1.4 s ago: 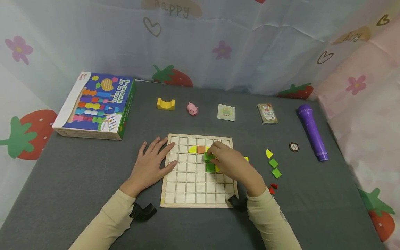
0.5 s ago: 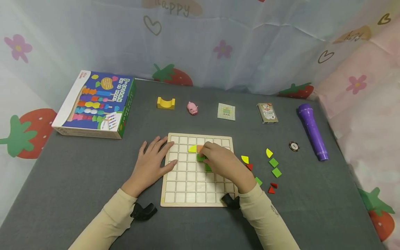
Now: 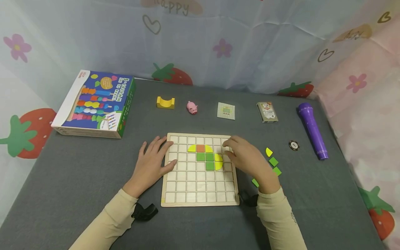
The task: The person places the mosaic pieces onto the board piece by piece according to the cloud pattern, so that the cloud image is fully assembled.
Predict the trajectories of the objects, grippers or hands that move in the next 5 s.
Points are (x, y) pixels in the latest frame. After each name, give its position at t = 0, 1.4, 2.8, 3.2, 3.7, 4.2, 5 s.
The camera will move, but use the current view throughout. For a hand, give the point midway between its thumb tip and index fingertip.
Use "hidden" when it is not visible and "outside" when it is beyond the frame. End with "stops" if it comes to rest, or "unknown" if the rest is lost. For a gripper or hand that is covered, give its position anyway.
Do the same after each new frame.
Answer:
green square tile: (274, 161) (268, 158) (202, 166) stops
right hand: (221, 149) (261, 156) (201, 165) (200, 165) (211, 160) (257, 158) (269, 169)

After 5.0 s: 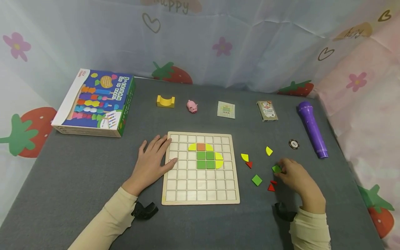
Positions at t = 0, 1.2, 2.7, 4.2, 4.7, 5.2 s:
green square tile: (276, 169) (198, 155) (192, 155) stops
green square tile: (257, 180) (257, 180) (257, 180) (252, 173) (210, 160) (194, 163)
right hand: (269, 167) (197, 154) (228, 154) (245, 173) (207, 161) (193, 163)

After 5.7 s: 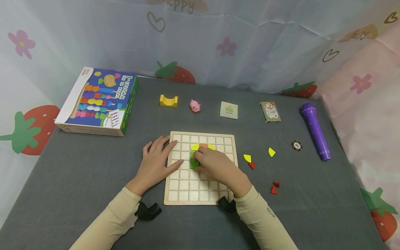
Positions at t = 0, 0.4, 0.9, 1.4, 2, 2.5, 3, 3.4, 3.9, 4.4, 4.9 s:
yellow quarter-circle tile: (248, 158) (247, 157) (247, 157) (247, 155) (251, 150) (217, 148) (189, 153) (186, 155) stops
right hand: (194, 164) (214, 155) (238, 155) (241, 148) (244, 149) (214, 149) (188, 152) (184, 154) (185, 154) (192, 149) (255, 141)

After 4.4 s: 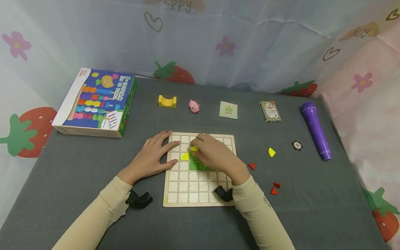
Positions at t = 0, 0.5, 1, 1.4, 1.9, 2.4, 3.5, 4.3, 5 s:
yellow quarter-circle tile: (271, 151) (270, 151) (270, 151) (267, 153) (246, 153) (203, 163) (184, 164) stops
right hand: (191, 150) (255, 142) (262, 150) (260, 152) (240, 154) (202, 163) (184, 163) (191, 164) (248, 163)

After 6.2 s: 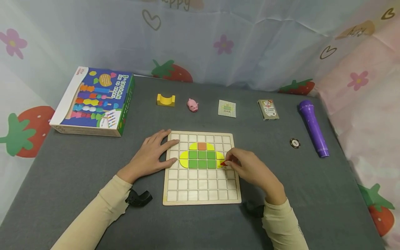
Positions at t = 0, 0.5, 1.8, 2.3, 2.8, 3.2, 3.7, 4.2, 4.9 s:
red triangle tile: (224, 164) (199, 170) (193, 176) stops
red triangle tile: (275, 182) (275, 182) (275, 182) (275, 182) (275, 181) (274, 181) (256, 176) (239, 168) (207, 172)
right hand: (222, 161) (198, 166) (190, 171) (227, 160) (266, 175) (264, 180) (248, 175) (233, 167) (204, 168)

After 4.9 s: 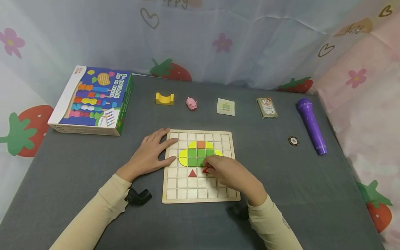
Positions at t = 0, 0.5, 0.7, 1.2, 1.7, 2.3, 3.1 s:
red triangle tile: (247, 176) (247, 176) (247, 176) (247, 176) (247, 176) (247, 175) (212, 169)
right hand: (203, 167) (198, 170) (198, 170) (199, 170) (235, 157) (241, 173) (210, 167)

